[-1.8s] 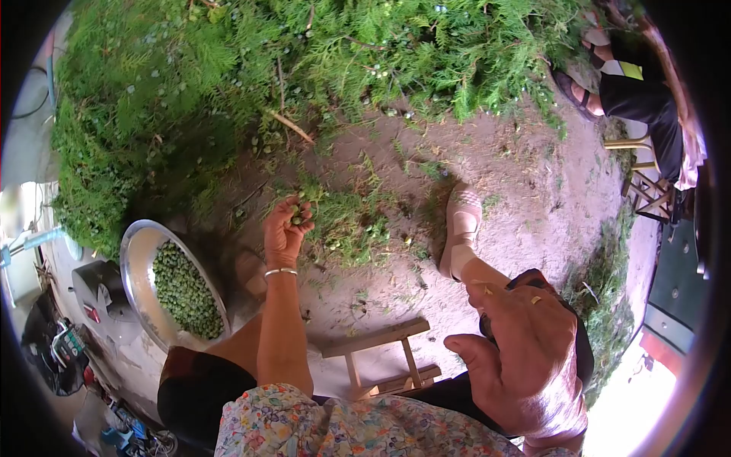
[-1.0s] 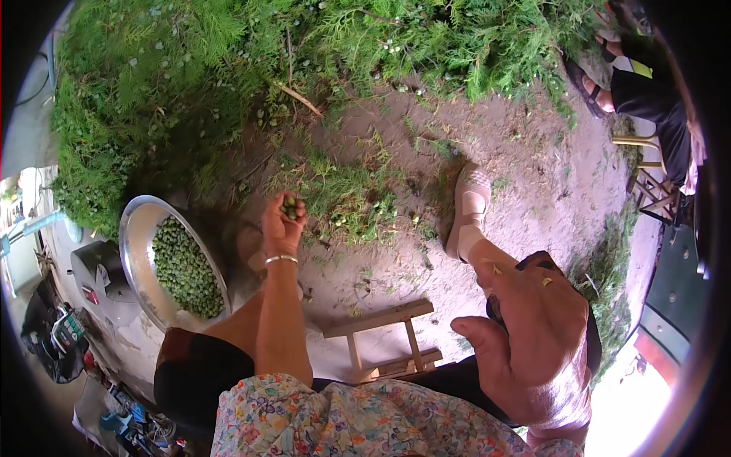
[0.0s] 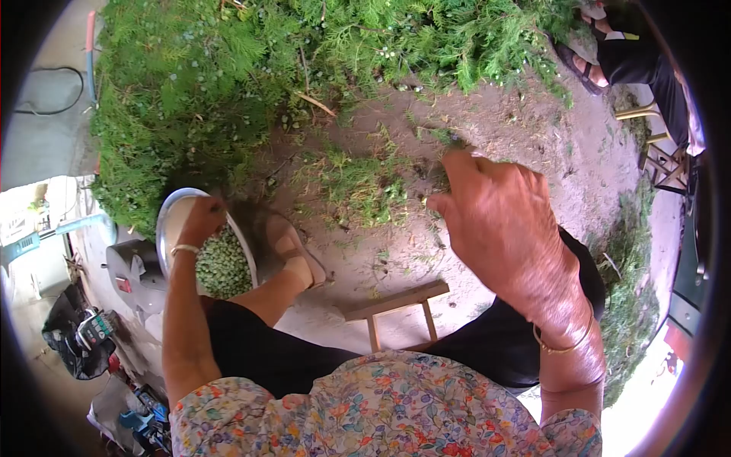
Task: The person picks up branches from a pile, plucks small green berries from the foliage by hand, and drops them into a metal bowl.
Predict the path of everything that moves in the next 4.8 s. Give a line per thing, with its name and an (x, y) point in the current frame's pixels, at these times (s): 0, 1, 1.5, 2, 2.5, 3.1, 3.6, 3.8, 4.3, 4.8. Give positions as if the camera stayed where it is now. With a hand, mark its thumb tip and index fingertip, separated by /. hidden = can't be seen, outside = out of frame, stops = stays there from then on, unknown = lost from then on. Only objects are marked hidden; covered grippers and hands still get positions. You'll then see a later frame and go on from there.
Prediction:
handful of green berries: hidden (378, 183) (389, 197) (397, 195) (426, 207) (391, 212) (358, 216) (347, 206) (295, 200) hidden
left hand: (225, 216)/(227, 213) (379, 181)/(377, 179) (389, 194)/(389, 192) (396, 190)/(397, 187) (424, 201)/(426, 193) (381, 225)/(379, 225) (365, 207)/(366, 206) (343, 196)/(344, 196) (299, 183)/(300, 182) (204, 238)/(194, 224)
right hand: (450, 202)/(468, 185) (427, 284)/(426, 249) (438, 290)/(439, 256) (444, 292)/(450, 267) (446, 295)/(447, 267) (424, 306)/(439, 273) (429, 294)/(437, 268) (429, 292)/(429, 262) (452, 263)/(443, 237) (459, 232)/(455, 219)

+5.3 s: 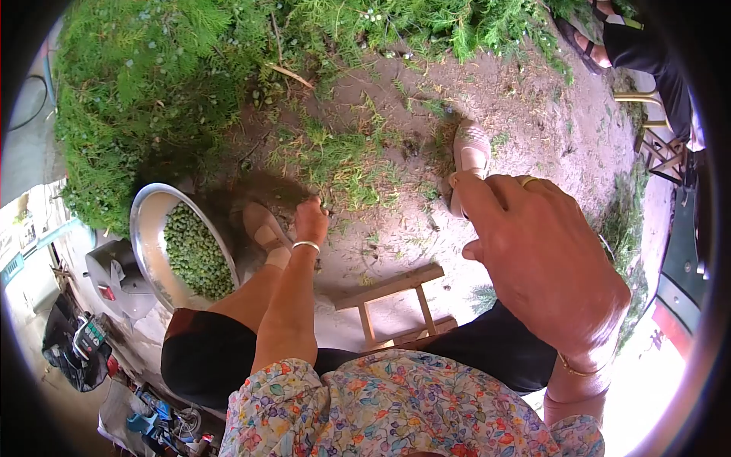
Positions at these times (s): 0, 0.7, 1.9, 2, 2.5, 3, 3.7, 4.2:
bunch of small green foliage scraps: (345, 166) (345, 166) (443, 121) (452, 107) (485, 127) (403, 166) (413, 163) (407, 188)
left hand: (326, 208)/(321, 205) (167, 213)/(166, 215) (408, 118)/(379, 92) (372, 102)/(342, 78) (453, 143)/(440, 97) (414, 192)/(423, 181) (397, 169)/(349, 151) (370, 212)/(378, 203)
right hand: (491, 243)/(484, 200) (475, 264)/(469, 228) (480, 295)/(473, 263) (485, 291)/(480, 256) (490, 290)/(489, 256) (492, 301)/(488, 267) (478, 302)/(473, 267) (509, 302)/(511, 262)

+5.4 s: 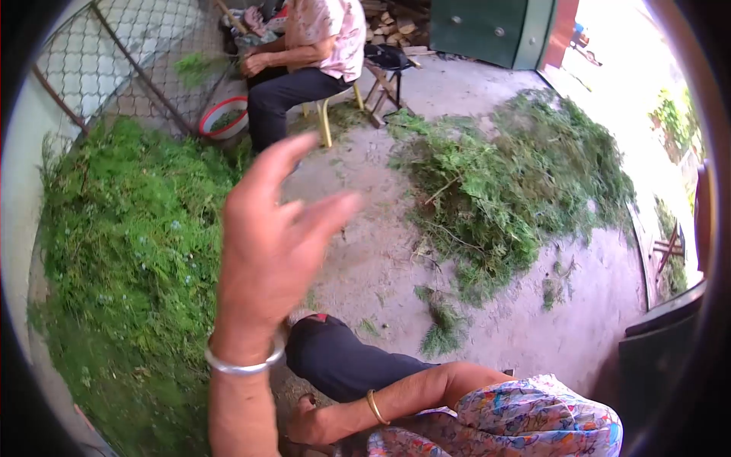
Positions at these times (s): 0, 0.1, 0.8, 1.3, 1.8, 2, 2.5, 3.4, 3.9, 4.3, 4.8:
leafy cypress branch: hidden hidden hidden hidden hidden hidden hidden hidden (134, 324) (139, 313) (187, 368)
left hand: (356, 198)/(317, 143) (219, 298)/(204, 280) (353, 438)/(353, 439) (324, 410)/(321, 411) (292, 407)/(291, 407) (237, 440)/(235, 439) outside (157, 423)/(146, 431) (149, 330)/(147, 342) (159, 322)/(159, 328) (207, 384)/(200, 383)
right hand: (305, 431)/(306, 425) (302, 431)/(299, 425) (257, 393)/(250, 391) (261, 394)/(240, 386) (257, 391)/(241, 383) (251, 398)/(236, 388) (249, 416)/(237, 408) (228, 414)/(216, 407) (222, 406)/(211, 398) (222, 402)/(214, 394) (228, 414)/(215, 403)

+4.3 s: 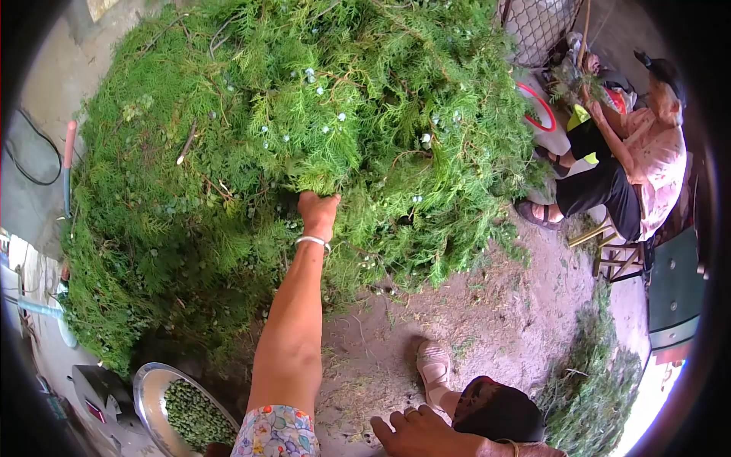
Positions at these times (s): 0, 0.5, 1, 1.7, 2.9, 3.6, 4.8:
leafy cypress branch: (320, 149) (301, 277) (354, 400) stops
leafy cypress branch: hidden (311, 140) (311, 140) (305, 144) (351, 339) stops
forked cypress branch with berries: hidden hidden hidden hidden (169, 258) (147, 225) (267, 344)
left hand: (338, 194)/(329, 200) (322, 338)/(311, 326) (320, 358)/(307, 349) (322, 193)/(305, 200) (308, 392)/(290, 388) (174, 257)/(140, 254) (303, 385)/(295, 385)
right hand: (394, 443)/(385, 422) outside/(382, 439) outside (387, 449)/(371, 428) outside (363, 453)/(348, 430) outside/(403, 456)

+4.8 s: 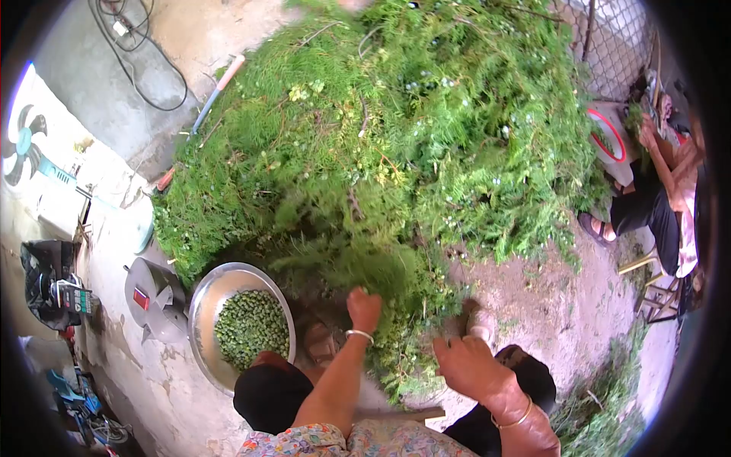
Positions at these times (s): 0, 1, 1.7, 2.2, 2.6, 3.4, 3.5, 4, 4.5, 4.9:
forked cypress branch with berries: (360, 251) (394, 244) (370, 200) (359, 178) (429, 208) (497, 222) (493, 222) (500, 221) (495, 235) (488, 239)
handful of green berries: hidden hidden hidden hidden hidden hidden hidden hidden (381, 277) (369, 267)
left hand: (373, 298)/(366, 298) (396, 268)/(372, 261) (339, 219)/(342, 232) (368, 265)/(360, 268) (394, 279)/(389, 287) (445, 325)/(444, 315) (452, 331)/(450, 319) (365, 261)/(368, 261) (367, 260)/(379, 246) (354, 254)/(364, 245)
right hand: (440, 369)/(446, 350) (470, 361)/(471, 347) (446, 368)/(453, 351) (429, 331)/(438, 301) (428, 313)/(442, 293) (445, 291)/(448, 284) (453, 289)/(449, 289) (519, 269)/(519, 256) (522, 279)/(525, 254) (509, 282)/(514, 253)

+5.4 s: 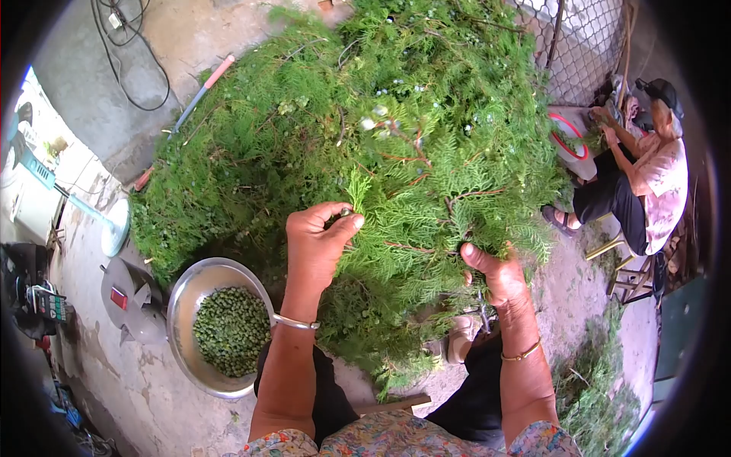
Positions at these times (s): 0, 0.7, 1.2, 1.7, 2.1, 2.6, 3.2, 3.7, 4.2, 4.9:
forked cypress branch with berries: (440, 206) (483, 197) (465, 199) (419, 237) (417, 242) (425, 243) (428, 240) (426, 245) (419, 248) (414, 248)
handful of green berries: (344, 214) (345, 239) (313, 228) (313, 226) (300, 232) (294, 227) (287, 221) (330, 233) (324, 222) (300, 246)
left hand: (357, 217)/(355, 209) (333, 212)/(345, 224) (305, 200)/(314, 206) (307, 192)/(316, 196) (299, 196)/(302, 203) (320, 200)/(318, 200) (281, 198)/(285, 196) (324, 208)/(328, 204) (301, 198)/(315, 196) (282, 202)/(314, 195)
right hand: (465, 245)/(464, 236) (514, 224)/(516, 215) (486, 246)/(490, 237) (451, 279)/(462, 280) (450, 286)/(464, 287) (461, 286)/(472, 283) (464, 286)/(473, 285) (462, 291)/(470, 286) (453, 293)/(465, 291) (453, 293)/(465, 292)

